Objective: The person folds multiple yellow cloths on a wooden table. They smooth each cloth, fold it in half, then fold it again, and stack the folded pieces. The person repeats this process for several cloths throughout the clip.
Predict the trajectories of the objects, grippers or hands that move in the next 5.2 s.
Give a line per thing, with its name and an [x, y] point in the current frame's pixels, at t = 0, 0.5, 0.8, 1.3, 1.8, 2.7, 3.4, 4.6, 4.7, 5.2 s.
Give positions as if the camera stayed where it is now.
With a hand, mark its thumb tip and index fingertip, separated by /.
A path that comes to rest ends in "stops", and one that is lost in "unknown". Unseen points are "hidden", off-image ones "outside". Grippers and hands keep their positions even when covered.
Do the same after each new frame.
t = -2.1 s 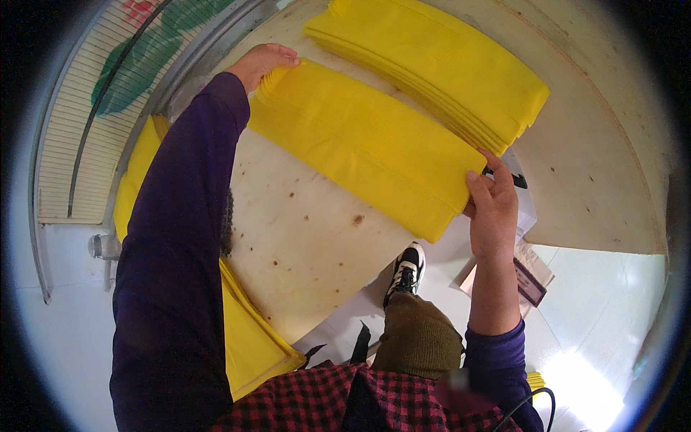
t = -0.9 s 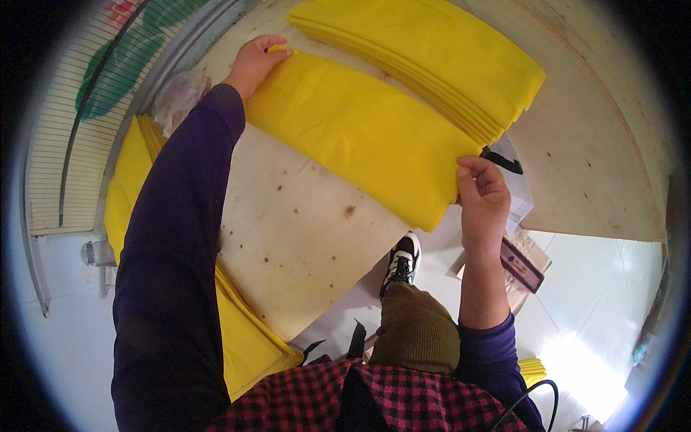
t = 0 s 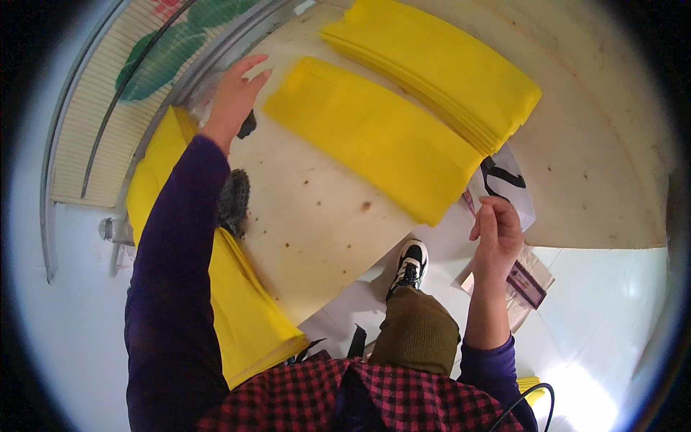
dark grey dotted rag: [234, 203] [234, 203] [234, 203] [256, 180] [239, 154] [245, 159] stops
wide stack of yellow cloths with pink stripe: [246, 313] [246, 313] [246, 313] [246, 313] [246, 313] [219, 329] [231, 301] [241, 292] stops
left hand: [266, 76]/[264, 60] [163, 312]/[153, 298] [194, 383]/[186, 377] [209, 386]/[204, 381] [207, 387]/[201, 381] [225, 388]/[214, 381] [216, 321]/[203, 302] [187, 309]/[184, 302] [183, 307]/[180, 300] [182, 307]/[180, 300]
right hand: [484, 205]/[482, 199] [391, 251]/[392, 248] [263, 229]/[262, 217] [258, 164]/[259, 155] [215, 136]/[224, 124] [314, 342]/[312, 328] [219, 314]/[207, 287] [232, 245]/[233, 232] [230, 245]/[231, 231] [231, 251]/[233, 239]

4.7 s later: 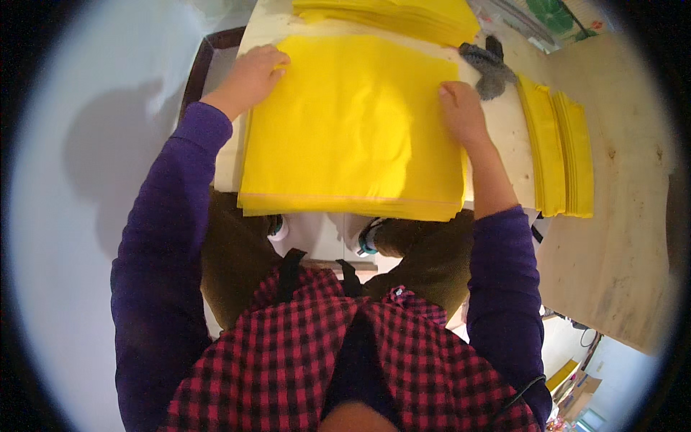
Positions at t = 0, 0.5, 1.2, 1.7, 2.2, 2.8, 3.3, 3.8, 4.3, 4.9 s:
left hand: [278, 70]/[283, 60] [277, 68]/[284, 60] [274, 110]/[282, 100] [274, 100]/[284, 92] [248, 125]/[261, 111] [325, 112]/[346, 96] [419, 153]/[429, 131] [419, 168]/[429, 134] [420, 177]/[432, 133] [423, 187]/[434, 136]
right hand: [439, 91]/[441, 85] [443, 97]/[445, 92] [439, 129]/[440, 120] [451, 129]/[452, 119] [482, 183]/[481, 173] [501, 190]/[494, 188] [497, 193]/[485, 194] [475, 191]/[470, 193] [448, 191]/[459, 189] [452, 194]/[465, 185]

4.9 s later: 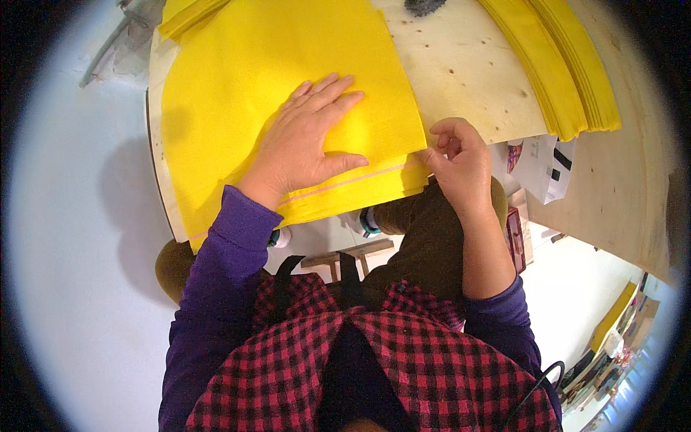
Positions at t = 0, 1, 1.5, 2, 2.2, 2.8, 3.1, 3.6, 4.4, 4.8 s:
dark grey dotted rag: [424, 5] [424, 5] [424, 5] [424, 5] [424, 5] outside [420, 13] [427, 19] stops
right hand: [419, 152]/[433, 133] [409, 145]/[407, 124] [388, 129]/[385, 102] [462, 99]/[453, 100] [450, 42]/[450, 47] [425, 12]/[437, 21] [442, 37]/[448, 41] [377, 122]/[396, 132] [387, 121]/[392, 131] [421, 111]/[422, 115]

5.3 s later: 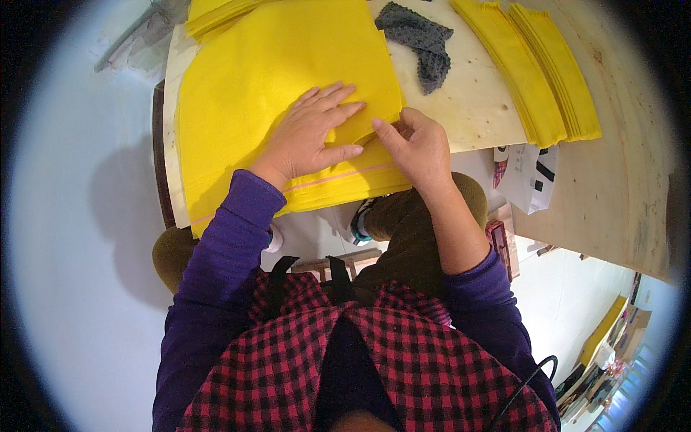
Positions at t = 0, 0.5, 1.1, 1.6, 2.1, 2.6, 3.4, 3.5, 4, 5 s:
right hand: [375, 125]/[390, 131] [381, 125]/[384, 132] [380, 120]/[382, 126] [369, 109]/[372, 110] [433, 74]/[437, 70] [417, 80]/[426, 83] [359, 118]/[380, 104] [361, 119]/[381, 105] [398, 90]/[407, 82] [370, 107]/[381, 82]

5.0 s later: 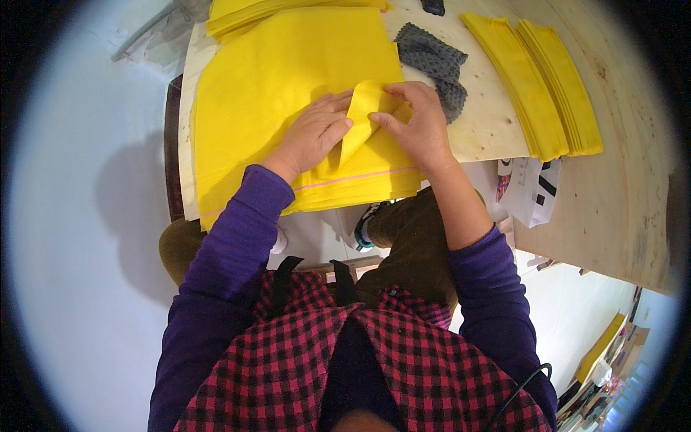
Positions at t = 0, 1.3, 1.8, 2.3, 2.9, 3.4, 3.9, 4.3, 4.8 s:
left hand: [349, 124]/[358, 113] [365, 146]/[369, 104] [356, 139]/[362, 99] [355, 137]/[362, 103] [354, 131]/[364, 103] [345, 117]/[350, 114] stops
right hand: [379, 116]/[391, 92] [405, 122]/[401, 112] [414, 84]/[415, 74] [439, 61]/[450, 68] [359, 123]/[386, 113] [362, 128]/[385, 115] [396, 110]/[406, 96] [368, 120]/[386, 109] [367, 120]/[384, 114]

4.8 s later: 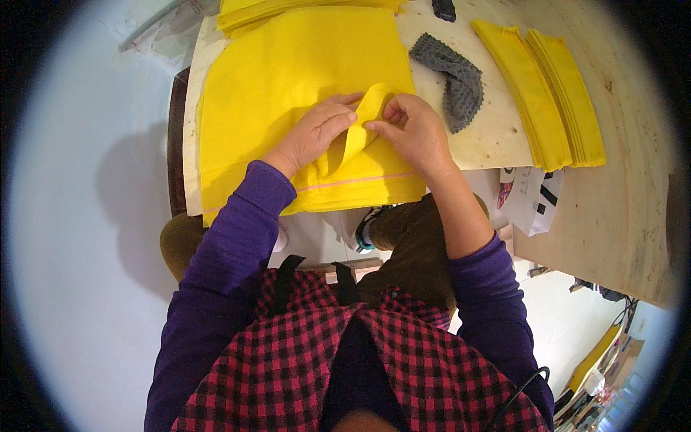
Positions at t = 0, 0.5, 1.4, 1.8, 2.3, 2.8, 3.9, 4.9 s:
left hand: [351, 119]/[355, 118] [351, 119]/[355, 118] [350, 121]/[357, 117] [349, 119]/[356, 119] [349, 116]/[357, 107] [354, 112]/[359, 99] [358, 129]/[349, 128] [350, 114]/[350, 118]
right hand: [376, 124]/[392, 119] [380, 120]/[390, 119] [378, 120]/[387, 118] [376, 121]/[388, 120] [374, 123]/[386, 121] [373, 122]/[388, 122] [368, 126]/[381, 121] [457, 93]/[463, 100]

